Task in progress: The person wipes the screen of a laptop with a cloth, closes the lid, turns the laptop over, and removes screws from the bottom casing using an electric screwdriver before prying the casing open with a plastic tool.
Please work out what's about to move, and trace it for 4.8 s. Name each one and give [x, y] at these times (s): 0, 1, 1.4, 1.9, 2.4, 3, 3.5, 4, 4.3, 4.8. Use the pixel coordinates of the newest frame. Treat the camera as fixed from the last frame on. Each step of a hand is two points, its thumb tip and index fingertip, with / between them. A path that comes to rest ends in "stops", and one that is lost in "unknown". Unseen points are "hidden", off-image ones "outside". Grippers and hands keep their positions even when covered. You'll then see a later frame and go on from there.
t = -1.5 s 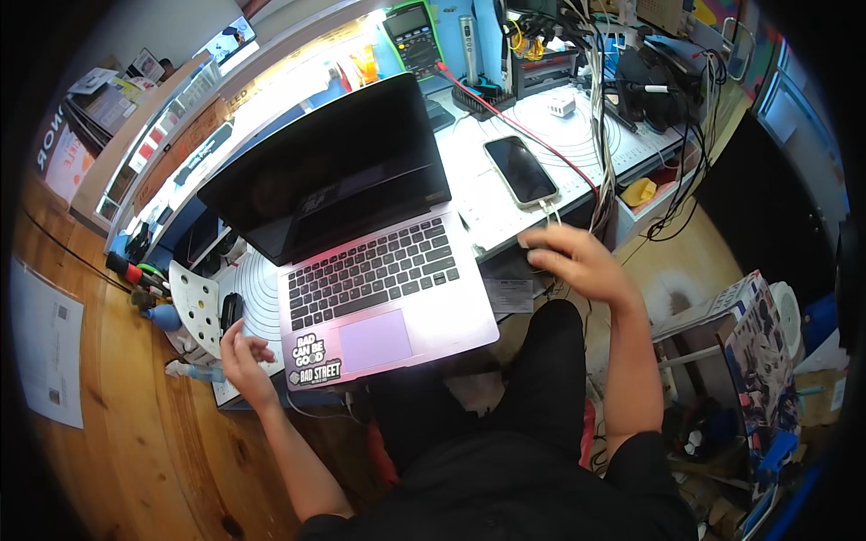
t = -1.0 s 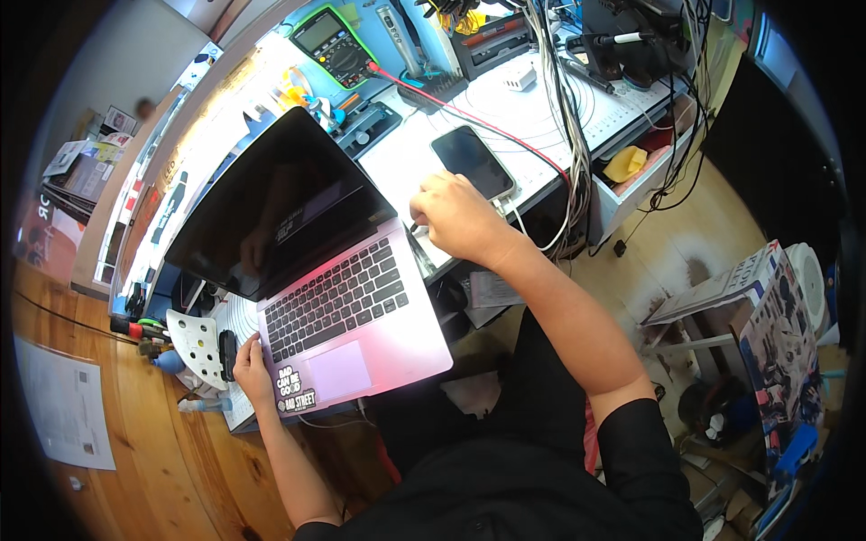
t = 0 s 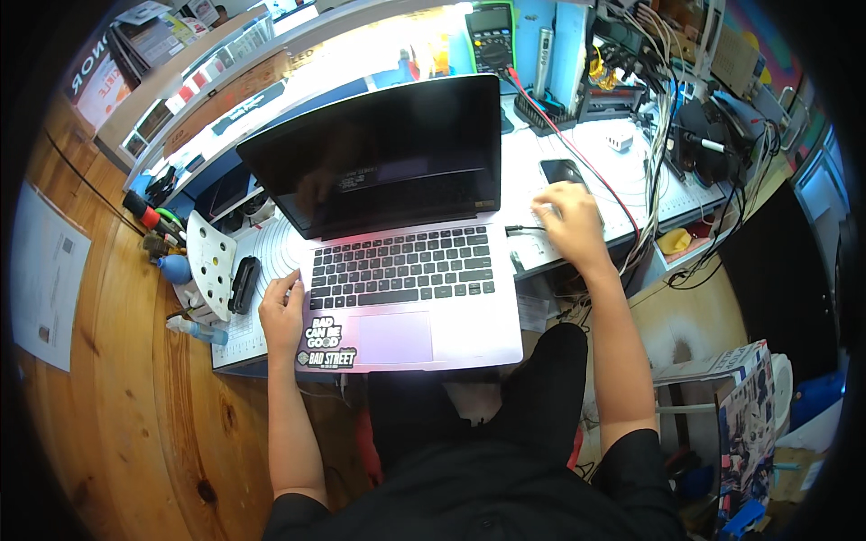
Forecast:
smartphone: [566, 177] [612, 184] stops
black oblong case: [245, 284] [245, 284] [245, 284] [245, 284] [245, 284] [245, 284] [247, 273] [237, 178] [243, 171] [220, 188]
left hand: [296, 285]/[296, 270] [298, 288]/[297, 274] [298, 285]/[296, 269] [294, 286]/[294, 270] [292, 287]/[293, 272] [293, 288]/[294, 273] [255, 278]/[238, 256] [236, 194]/[229, 166] [235, 184]/[240, 156] [260, 219]/[267, 208]
right hand: [535, 209]/[538, 204] [570, 214]/[582, 194] [541, 293]/[539, 278] [503, 247]/[494, 231] [464, 308]/[446, 282] [562, 270]/[562, 264] [567, 353]/[576, 338] [553, 360]/[556, 344] stops

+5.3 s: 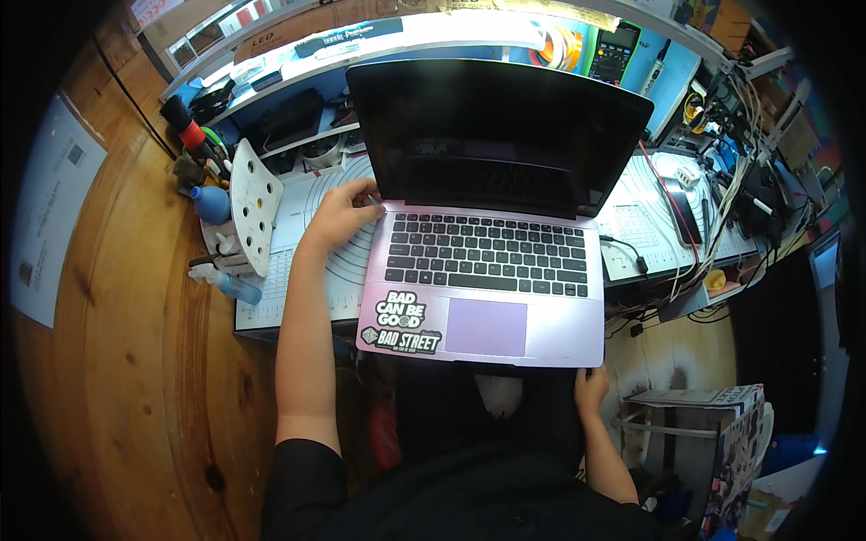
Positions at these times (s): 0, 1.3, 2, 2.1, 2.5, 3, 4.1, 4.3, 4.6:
smartphone: [683, 216] [683, 216] [676, 202] [674, 204] [675, 198] [675, 195] [679, 217] stops
left hand: [381, 211]/[382, 195] [359, 162]/[372, 172] [347, 163]/[362, 175] [340, 161]/[357, 173] [340, 155]/[360, 169] [342, 152]/[366, 167] [363, 152]/[382, 181] [364, 154]/[384, 180] [345, 160]/[362, 170]
right hand: [583, 362]/[589, 355] [603, 337]/[588, 316] [679, 202]/[684, 205] [677, 200]/[683, 207] [666, 209]/[697, 192] [667, 206]/[691, 189] [611, 318]/[606, 308] [603, 346]/[604, 339] [570, 381]/[589, 364]

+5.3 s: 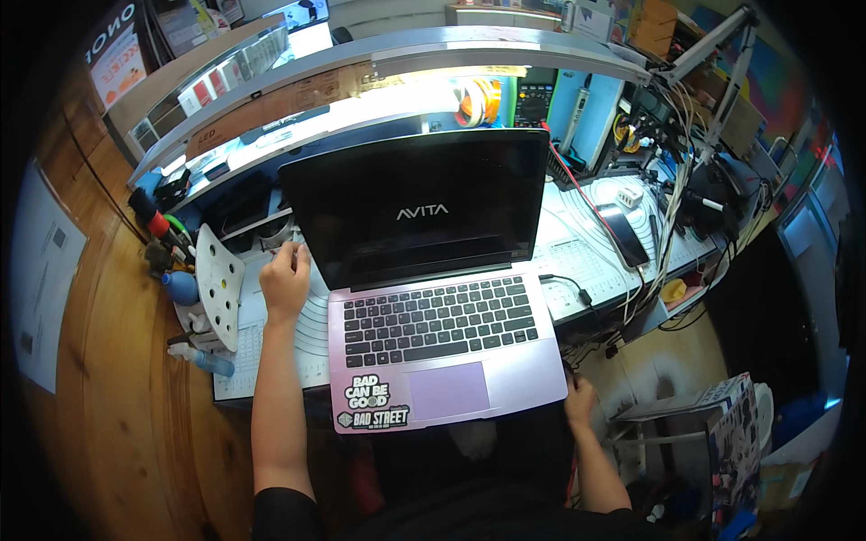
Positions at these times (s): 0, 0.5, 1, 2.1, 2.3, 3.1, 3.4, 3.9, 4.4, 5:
purple laptop with stickers: [432, 284] [432, 284] [432, 284] [432, 284] [432, 284] [432, 284] [432, 284] [433, 284] [437, 326] [440, 330]
left hand: [300, 245]/[300, 253] [313, 252]/[309, 261] [321, 259]/[317, 267] [324, 259]/[320, 265] [326, 258]/[322, 263] [259, 221]/[275, 203] [272, 213]/[278, 193] [257, 223]/[268, 212] [262, 320]/[276, 307] [295, 301]/[319, 290]
right hand: [567, 375]/[569, 379] [557, 381]/[564, 383] [558, 380]/[565, 382] [560, 376]/[567, 379] [563, 380]/[570, 380] [592, 267]/[594, 256] [689, 276]/[692, 271] [588, 254]/[588, 243] [495, 197]/[492, 187] [437, 218]/[422, 203]

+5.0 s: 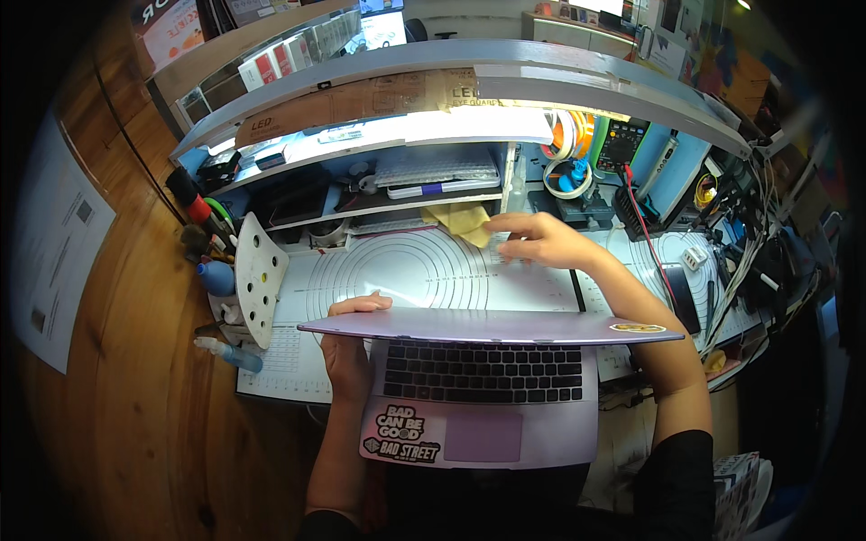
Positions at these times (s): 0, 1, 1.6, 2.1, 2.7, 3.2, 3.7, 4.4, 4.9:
purple laptop with stickers: [484, 362] [487, 305] [491, 309] [499, 312] [488, 313] [494, 310] stops
yellow cloth: [464, 222] [564, 428] [519, 235] [624, 243] [453, 257] [385, 273] [625, 245] [614, 257] [365, 303]
left hand: [343, 319]/[371, 310] [369, 214]/[391, 238] [349, 220]/[383, 204] [342, 216]/[387, 204] [336, 218]/[384, 203] [340, 216]/[385, 205] [358, 217]/[390, 200] [366, 217]/[386, 201] [367, 217]/[386, 213]
right hand: [507, 250]/[493, 229] [563, 399]/[560, 385] [462, 225]/[500, 180] [568, 223]/[609, 185] [457, 291]/[462, 230] [405, 322]/[403, 258] [593, 274]/[612, 216] [579, 269]/[609, 219] [382, 361]/[378, 298]

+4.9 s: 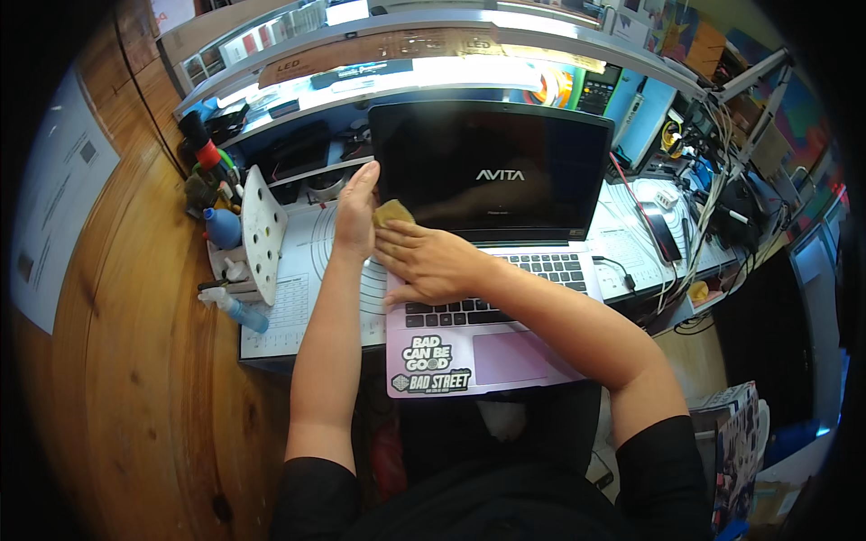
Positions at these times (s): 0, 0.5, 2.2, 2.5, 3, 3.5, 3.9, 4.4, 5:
yellow cloth: [394, 216] [584, 230] [603, 327] [567, 347] [440, 297] [585, 238] [578, 221] [600, 144] [588, 147]
right hand: [392, 303]/[381, 244] [578, 282]/[571, 242] [544, 397]/[566, 341] [531, 422]/[545, 365] [408, 385]/[416, 319] [594, 257]/[579, 241] [577, 235]/[578, 222] [587, 139]/[594, 136] [549, 189]/[581, 152]

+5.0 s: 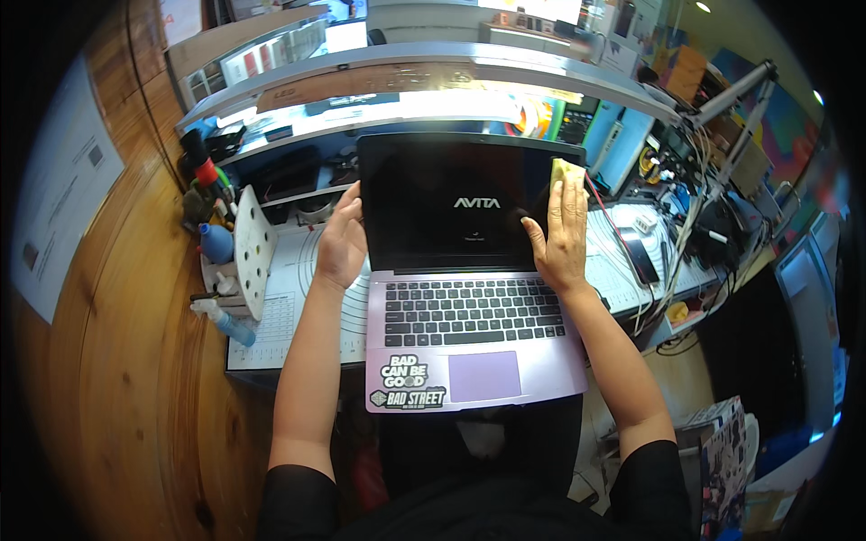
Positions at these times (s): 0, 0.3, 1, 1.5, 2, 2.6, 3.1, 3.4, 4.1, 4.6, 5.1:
yellow cloth: [567, 176] [472, 134] [586, 141] [380, 207] [566, 229] [450, 147] [557, 248] [446, 258] [539, 269] [637, 211] [589, 224]
left hand: [357, 201]/[371, 176] [349, 199]/[375, 176] [348, 197]/[376, 176] [343, 197]/[371, 180] [348, 197]/[376, 176] [342, 201]/[371, 179] [346, 200]/[373, 178] [346, 198]/[373, 179] [333, 199]/[360, 187] [322, 202]/[345, 196] [324, 202]/[347, 199]
right hand: [528, 217]/[560, 181] [431, 196]/[459, 143] [537, 169]/[576, 138] [377, 290]/[375, 229] [556, 296]/[557, 243] [427, 225]/[446, 164] [524, 289]/[552, 251] [425, 324]/[436, 273] [555, 286]/[551, 282] [634, 231]/[636, 222] [610, 253]/[606, 247]

